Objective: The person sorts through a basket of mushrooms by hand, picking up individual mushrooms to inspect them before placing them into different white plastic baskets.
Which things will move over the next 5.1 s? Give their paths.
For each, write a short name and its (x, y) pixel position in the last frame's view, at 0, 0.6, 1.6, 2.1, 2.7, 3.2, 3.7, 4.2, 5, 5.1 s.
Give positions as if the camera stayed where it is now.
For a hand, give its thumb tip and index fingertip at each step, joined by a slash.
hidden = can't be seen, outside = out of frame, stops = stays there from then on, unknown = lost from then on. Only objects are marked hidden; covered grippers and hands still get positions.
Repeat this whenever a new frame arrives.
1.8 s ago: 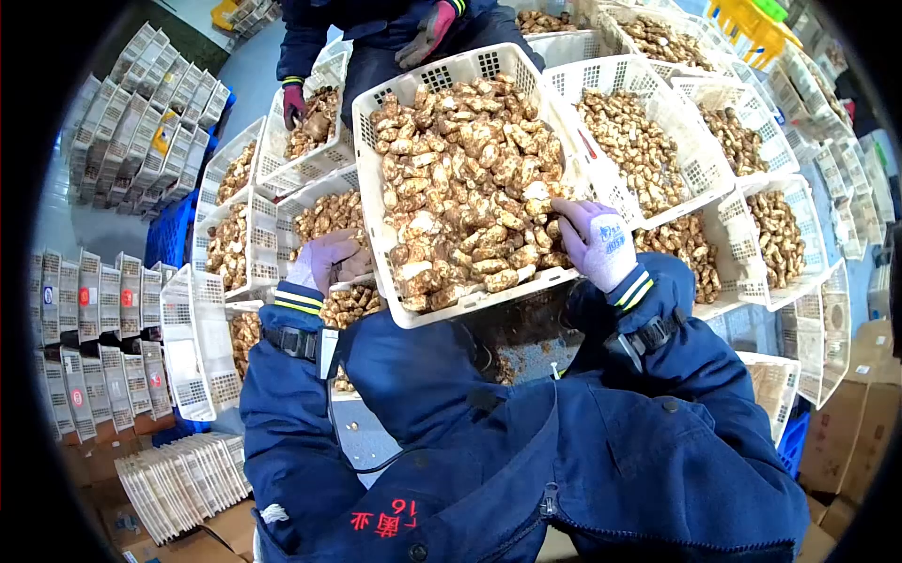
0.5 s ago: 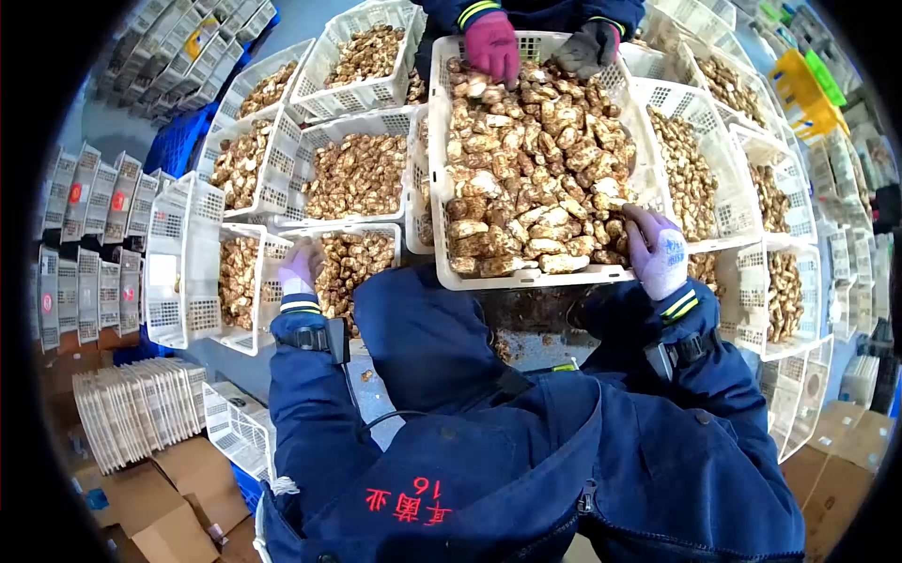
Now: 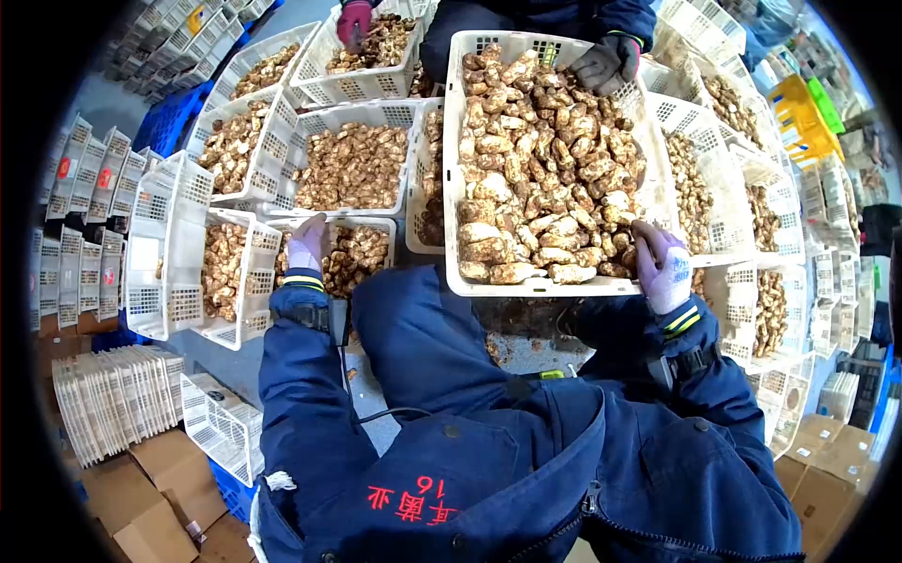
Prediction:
handful of brown mushrooms: hidden hidden (645, 203) (586, 199) (563, 164) (539, 131) (530, 122) (522, 113) (545, 168) (541, 174)
left hand: (319, 219)/(323, 213) (348, 185)/(343, 174) (631, 198)/(643, 187) (604, 210)/(590, 203) (631, 227)/(634, 224) (539, 87)/(564, 104) (600, 169)/(595, 142) (534, 93)/(539, 88) (573, 148)/(573, 138) (561, 163)/(572, 136)
right hand: (643, 241)/(639, 224) (637, 238)/(632, 218) (687, 243)/(697, 214) (696, 243)/(702, 218) (689, 233)/(700, 216) (691, 239)/(699, 218) (685, 236)/(694, 215) stops

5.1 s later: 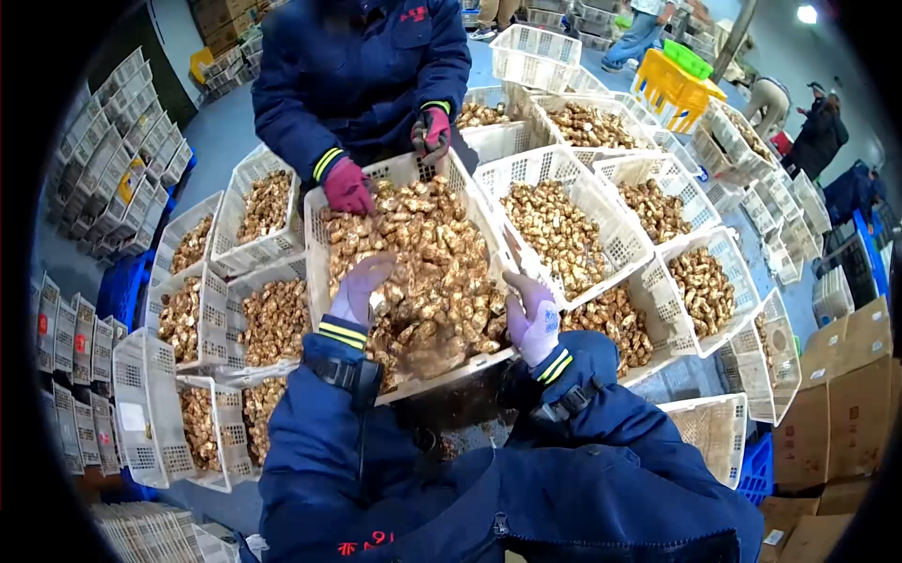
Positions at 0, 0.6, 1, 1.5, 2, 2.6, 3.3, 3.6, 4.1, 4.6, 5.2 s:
handful of brown mushrooms: (378, 300) (385, 288) (390, 280) (257, 415) (217, 200) hidden hidden hidden hidden hidden hidden
bunch of brown and cream mushrooms: hidden hidden hidden hidden hidden hidden hidden (353, 250) (452, 264) (322, 272) (317, 282)
left hand: (389, 285)/(393, 258) (432, 264)/(436, 251) (404, 243)/(404, 234) (230, 402)/(241, 396) (196, 242)/(206, 251) (413, 281)/(410, 263) (426, 260)/(426, 237) (350, 230)/(358, 226) (460, 282)/(444, 257) (310, 252)/(317, 222) (381, 293)/(381, 278)

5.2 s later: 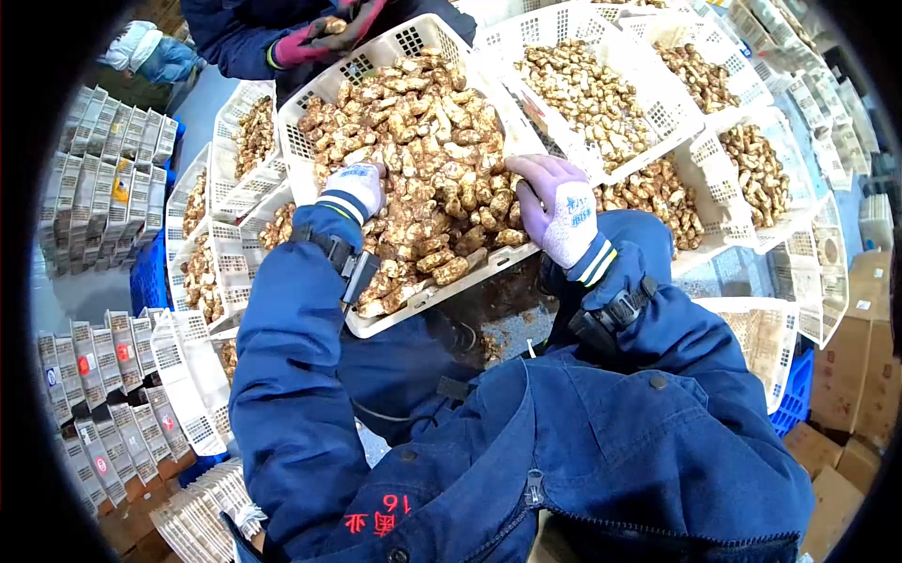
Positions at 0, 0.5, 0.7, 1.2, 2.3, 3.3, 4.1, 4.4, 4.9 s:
bunch of brown and cream mushrooms: (291, 208) (290, 218) (325, 255) (412, 234) (356, 275) (390, 249) (320, 279) (318, 284) (381, 304)
left hand: (378, 193)/(377, 176) (284, 200)/(292, 184) (304, 227)/(321, 208) (408, 255)/(396, 224) (305, 267)/(347, 225) (371, 252)/(379, 228) (276, 268)/(297, 239) (275, 272)/(298, 241) (345, 253)/(410, 255)
right hand: (525, 182)/(515, 162) (524, 181)/(513, 165) (521, 182)/(511, 164) (435, 242)/(424, 213) (353, 292)/(331, 262) (403, 227)/(401, 230) (398, 248)/(377, 227) (408, 242)/(403, 221) (394, 228)/(382, 212)

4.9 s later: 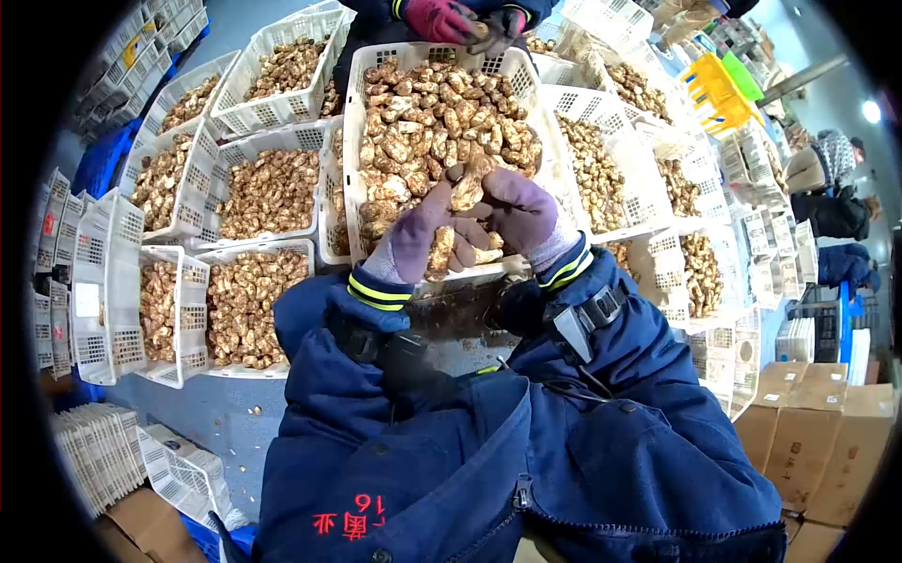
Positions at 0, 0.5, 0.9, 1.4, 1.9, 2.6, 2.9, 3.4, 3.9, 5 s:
bunch of brown and cream mushrooms: (441, 249) (441, 255) (442, 260) (399, 198) (430, 245) (434, 252) (433, 254) (372, 202) (363, 220) (362, 198)
thick brown mushroom: (471, 183) (468, 203) (466, 212) hidden hidden hidden hidden hidden hidden hidden
left hand: (446, 183)/(483, 217) (477, 221)/(448, 198) (439, 215)/(458, 195) (373, 169)/(406, 163) (451, 220)/(460, 195) (434, 210)/(449, 200) (426, 199)/(451, 194) (356, 176)/(372, 147) (338, 179)/(357, 188) (341, 173)/(368, 161)
right hand: (486, 188)/(470, 173) (487, 192)/(479, 172) (492, 209)/(456, 167) (466, 237)/(467, 226) (475, 226)/(465, 197) (484, 210)/(469, 186) (478, 204)/(460, 171) (482, 208)/(475, 176) (525, 189)/(515, 173) (484, 251)/(481, 244)

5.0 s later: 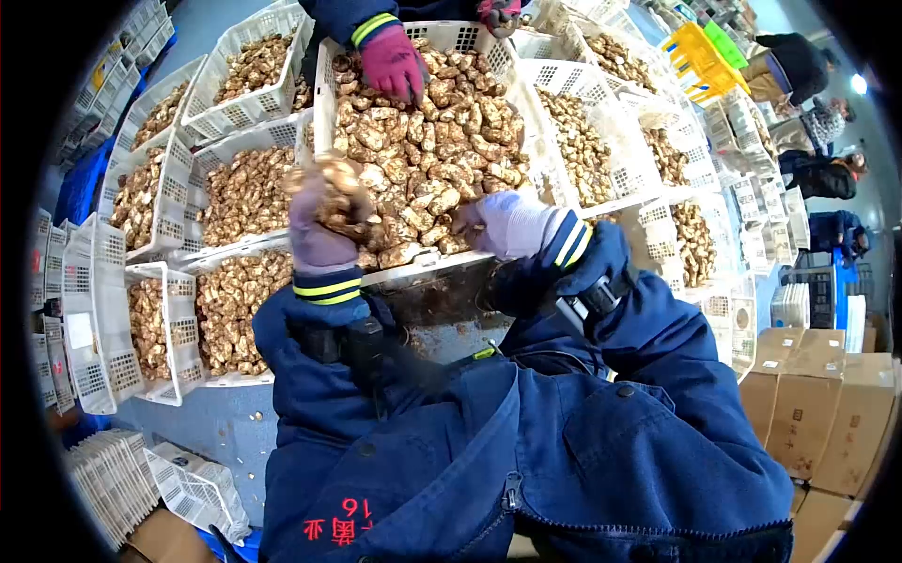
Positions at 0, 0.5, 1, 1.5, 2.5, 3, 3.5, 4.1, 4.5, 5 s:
bunch of brown and cream mushrooms: (335, 194) (299, 211) (298, 212) (299, 211) (402, 227) (402, 231) (409, 226) (419, 238) (417, 244) (418, 246)
long tan mushroom: hidden hidden hidden hidden (443, 173) (430, 190) (441, 190) (430, 171) (407, 179) (410, 187)
left hand: (310, 170)/(339, 155) (262, 186)/(281, 163) (259, 185)/(280, 165) (265, 183)/(287, 165) (379, 178)/(428, 179) (355, 187)/(401, 177) (403, 191)/(421, 179) (413, 215)/(431, 199) (423, 209)/(440, 205) (422, 215)/(441, 201)
right hand: (469, 236)/(466, 229) (387, 233)/(380, 212) (450, 183)/(432, 169) (413, 218)/(403, 202) (435, 151)/(420, 131) (437, 168)/(423, 151) (452, 164)/(443, 150) (440, 173)/(433, 142) (437, 191)/(423, 164) (440, 198)/(422, 170)

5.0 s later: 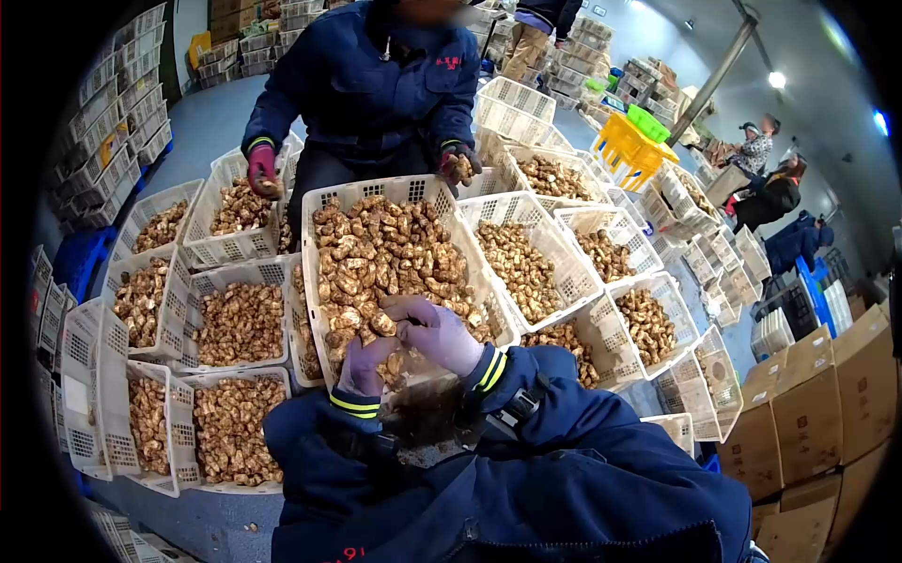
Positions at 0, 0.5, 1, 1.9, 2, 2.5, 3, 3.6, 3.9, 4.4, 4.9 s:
bunch of brown and cream mushrooms: (390, 366) (389, 368) (384, 357) (211, 195) (219, 156) hidden hidden hidden hidden hidden hidden
small pale mushroom: hidden hidden hidden (446, 327) (450, 326) (465, 310) (430, 318) (389, 324) hidden hidden hidden
left hand: (391, 343)/(404, 332) (372, 326)/(386, 312) (372, 328)/(392, 324) (189, 168)/(199, 181) (204, 156)/(205, 175) (437, 327)/(450, 334) (422, 327)/(432, 324) (392, 315)/(395, 302) (395, 316)/(393, 308) (401, 319)/(404, 305) (379, 314)/(386, 303)
right hand: (402, 329)/(388, 309) (392, 331)/(404, 327) (426, 287)/(420, 294) (442, 335)/(448, 318) (442, 333)/(450, 319) (463, 321)/(453, 298) (447, 315)/(433, 297) (466, 247)/(457, 232) (433, 261)/(439, 252) (417, 239)/(409, 223) (415, 264)/(421, 254)

